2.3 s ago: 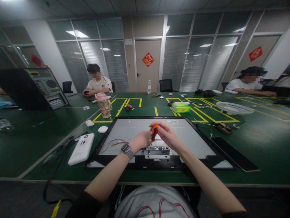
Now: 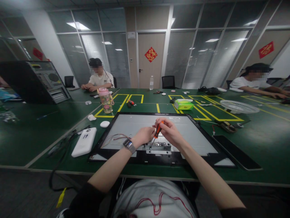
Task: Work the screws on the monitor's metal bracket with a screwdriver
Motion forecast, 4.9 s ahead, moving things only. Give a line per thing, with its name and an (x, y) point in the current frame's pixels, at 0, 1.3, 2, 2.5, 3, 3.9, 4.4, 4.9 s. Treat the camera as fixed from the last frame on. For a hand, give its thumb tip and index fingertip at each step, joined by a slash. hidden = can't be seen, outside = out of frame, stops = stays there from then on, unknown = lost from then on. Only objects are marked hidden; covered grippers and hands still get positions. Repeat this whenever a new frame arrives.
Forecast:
right hand: (160, 123)/(158, 123) (159, 125)/(153, 121) stops

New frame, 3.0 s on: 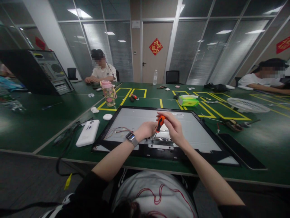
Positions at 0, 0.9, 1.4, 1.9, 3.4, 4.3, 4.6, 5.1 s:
right hand: (164, 120)/(157, 115) (161, 121)/(157, 115) (164, 119)/(157, 115) (166, 117)/(158, 114) (163, 120)/(158, 118) (163, 122)/(160, 121) (164, 117)/(156, 114) (163, 118)/(156, 112)

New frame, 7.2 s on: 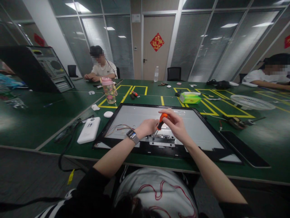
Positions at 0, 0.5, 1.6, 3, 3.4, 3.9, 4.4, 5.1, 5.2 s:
orange and black screwdriver: (160, 125) (161, 125) (160, 124) (161, 125) (161, 124) (161, 123) (178, 122) stops
right hand: (163, 118)/(159, 113) (165, 117)/(160, 114) (165, 116)/(160, 112) (162, 119)/(159, 113) (161, 119)/(159, 111) (160, 120)/(160, 112) (181, 115)/(182, 108) stops

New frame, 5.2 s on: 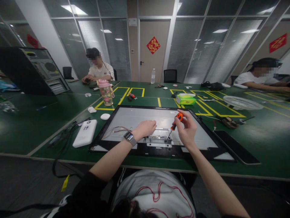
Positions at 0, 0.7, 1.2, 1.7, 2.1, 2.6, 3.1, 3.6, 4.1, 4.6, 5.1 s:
orange and black screwdriver: (175, 125) (175, 125) (174, 125) (175, 125) (174, 126) (169, 125) stops
right hand: (176, 118)/(177, 111) (177, 118)/(178, 112) (176, 119)/(177, 112) (176, 120)/(177, 112) (174, 121)/(175, 114) (173, 117)/(165, 115) (172, 114)/(165, 113) (171, 112)/(167, 113) (172, 112)/(166, 111) (172, 112)/(166, 111) (171, 113)/(168, 114)

